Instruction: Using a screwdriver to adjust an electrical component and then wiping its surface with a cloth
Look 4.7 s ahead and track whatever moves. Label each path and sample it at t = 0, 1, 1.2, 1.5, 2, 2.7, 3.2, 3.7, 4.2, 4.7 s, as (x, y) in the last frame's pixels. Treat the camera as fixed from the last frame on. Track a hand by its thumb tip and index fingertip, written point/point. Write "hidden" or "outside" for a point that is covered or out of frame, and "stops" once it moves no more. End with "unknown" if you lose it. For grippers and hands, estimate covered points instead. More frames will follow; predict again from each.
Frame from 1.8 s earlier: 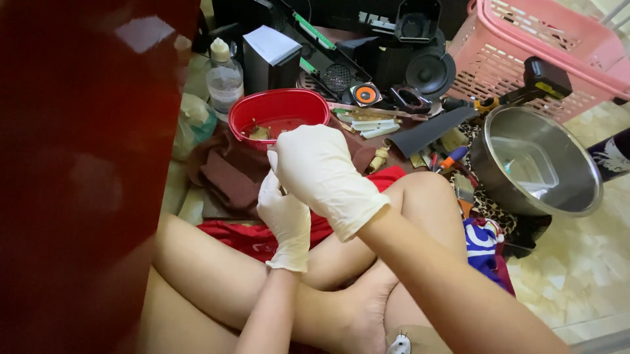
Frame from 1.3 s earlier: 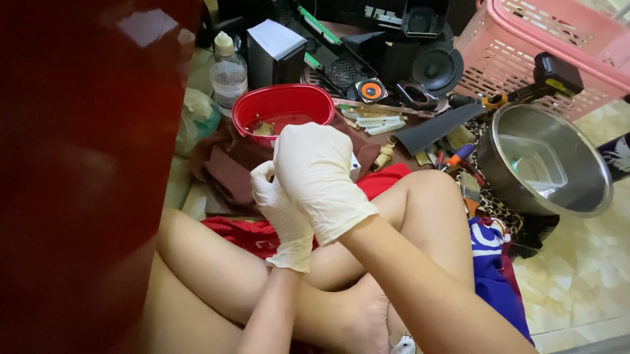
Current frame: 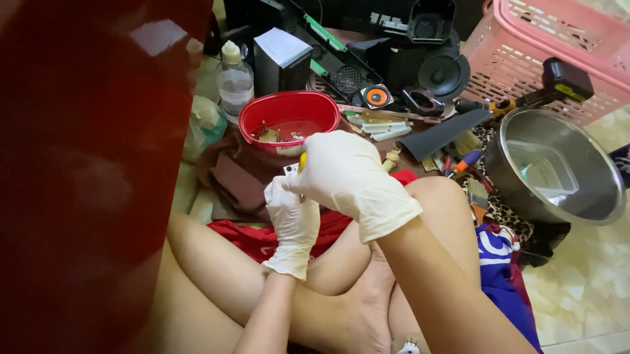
yellow and red screwdriver: (302, 163) (323, 118) (325, 109) (312, 125) (290, 131) (290, 135) (280, 144) hidden hidden hidden
left hand: (313, 183)/(311, 186) (313, 183)/(281, 167) (311, 184)/(280, 168) (315, 182)/(281, 167) (310, 174)/(278, 160) (300, 147)/(303, 147) (292, 151)/(294, 151) (290, 162)/(296, 162) (295, 163)/(298, 165) (291, 161)/(295, 157)
right hand: (298, 179)/(316, 171) (309, 91)/(327, 103) (323, 78)/(338, 83) (295, 101)/(323, 94) (272, 120)/(286, 97) (272, 120)/(278, 99) (287, 142)/(268, 134) (278, 153)/(267, 132) (272, 151)/(263, 125) (274, 149)/(267, 118)

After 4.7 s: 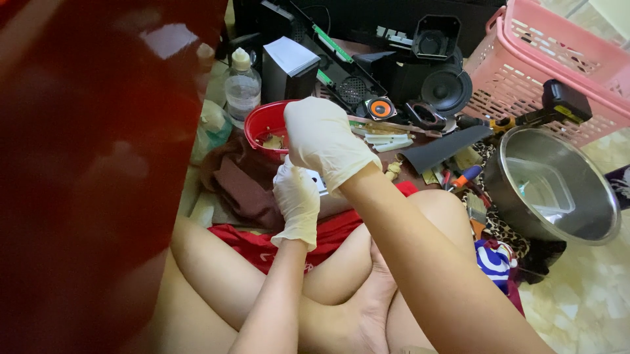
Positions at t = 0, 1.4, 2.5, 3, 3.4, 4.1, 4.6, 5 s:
yellow and red screwdriver: hidden (297, 161) (301, 150) (396, 108) (390, 121) (368, 138) (364, 138) (363, 140)
right hand: (283, 157)/(277, 127) (288, 151)/(291, 110) (289, 142)/(300, 96) (404, 84)/(424, 73) (391, 99)/(411, 85) (359, 127)/(375, 109) (369, 143)/(359, 123) (371, 145)/(368, 116)

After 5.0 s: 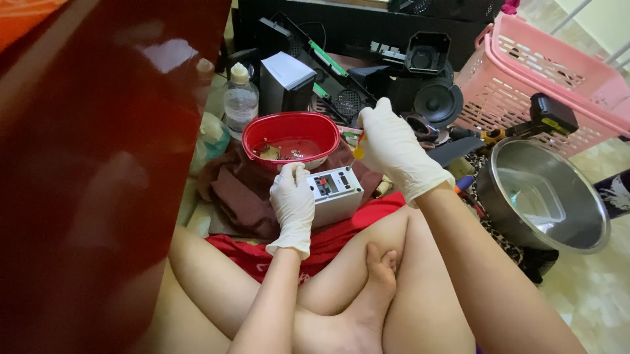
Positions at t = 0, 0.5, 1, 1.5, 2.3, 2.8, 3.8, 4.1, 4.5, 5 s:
yellow and red screwdriver: (359, 150) (354, 155) (358, 152) (357, 155) (397, 148) (387, 151) (386, 169) (383, 169) (380, 170) (376, 170)
left hand: (300, 170)/(304, 168) (300, 169)/(304, 168) (300, 170)/(303, 168) (299, 170)/(302, 168) (300, 171)/(303, 169) (303, 171)/(306, 169) (387, 185)/(379, 177) (383, 188)/(373, 181) (374, 185)/(371, 179) (371, 185)/(367, 180)
right hand: (368, 155)/(364, 128) (359, 151)/(366, 127) (353, 151)/(369, 133) (348, 143)/(372, 132) (403, 108)/(422, 113) (381, 123)/(402, 126) (377, 151)/(396, 147) (380, 162)/(382, 138) (379, 159)/(384, 148) (369, 149)/(388, 143)

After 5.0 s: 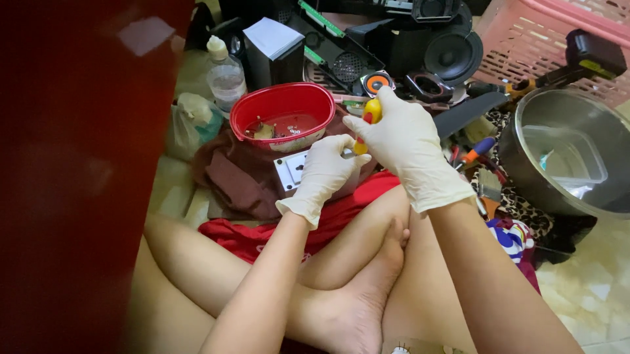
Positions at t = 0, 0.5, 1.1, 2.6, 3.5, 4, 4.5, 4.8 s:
yellow and red screwdriver: (362, 144) (364, 144) (448, 114) (454, 147) (432, 152) (431, 158) (433, 159) (422, 136)
small tan cloth scrap: (264, 132) (264, 132) (264, 132) (264, 132) hidden hidden (286, 131) (286, 131)
left hand: (362, 160)/(358, 154) (364, 163)/(358, 154) (364, 163)/(362, 160) (377, 161)/(375, 158) (289, 126)/(282, 125) (280, 127)/(276, 126) (285, 112)/(284, 112) (266, 114)/(267, 110)
right hand: (351, 120)/(375, 110) (351, 137)/(368, 121) (492, 81)/(486, 93) (462, 158)/(465, 156) (444, 164)/(456, 160) (441, 173)/(454, 166) (446, 169)/(458, 166) (422, 146)/(424, 142)

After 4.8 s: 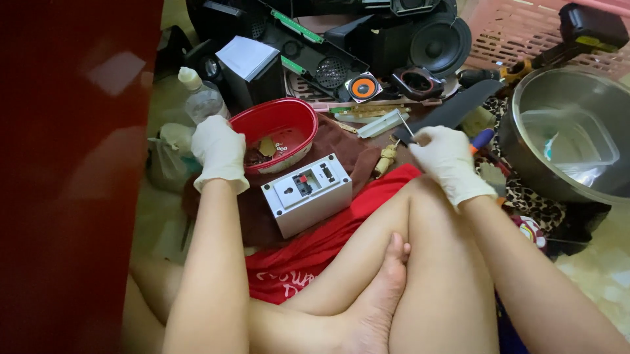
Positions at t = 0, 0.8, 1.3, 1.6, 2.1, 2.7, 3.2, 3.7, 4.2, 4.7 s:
yellow and red screwdriver: (411, 136) (427, 155) stops
small tan cloth scrap: (266, 147) (266, 147) (270, 146) (270, 146) (259, 112) (307, 182) (299, 226) (280, 222) (261, 219) (266, 202)
left hand: (237, 137)/(238, 131) (247, 133)/(244, 132) (246, 134)/(245, 133) (255, 143)/(251, 141) (263, 130)/(258, 131) (290, 174)/(287, 181) (306, 208)/(309, 222) (252, 234)/(221, 216) (287, 232)/(254, 189) (291, 232)/(248, 190)
right hand: (412, 147)/(414, 142) (375, 152)/(377, 149) (375, 152)/(376, 150) (375, 153)/(377, 153) (376, 152)/(377, 151) (318, 213)/(324, 174) (308, 231)/(298, 216) (308, 217)/(299, 209) (256, 242)/(253, 218) (253, 241)/(258, 202)

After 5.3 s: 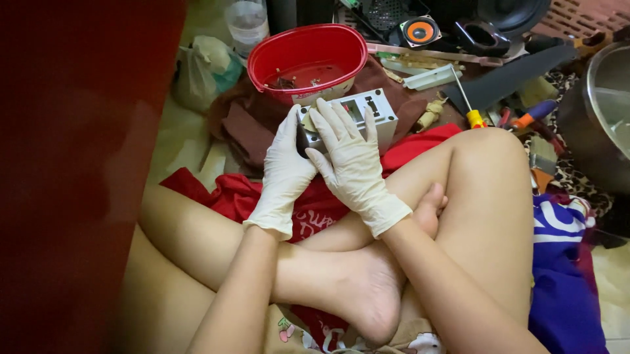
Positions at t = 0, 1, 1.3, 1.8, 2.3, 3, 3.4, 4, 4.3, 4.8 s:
small tan cloth scrap: (310, 121) (312, 121) (313, 123) (310, 121) (310, 121) (310, 124) (308, 120) (314, 134) (317, 139) (313, 135)
right hand: (305, 152)/(311, 112) (305, 150)/(310, 111) (303, 149)/(310, 114) (304, 149)/(309, 111) (305, 150)/(309, 111) (302, 149)/(308, 113) (305, 149)/(306, 109) (301, 148)/(311, 120) (304, 148)/(313, 130) (306, 148)/(307, 117)

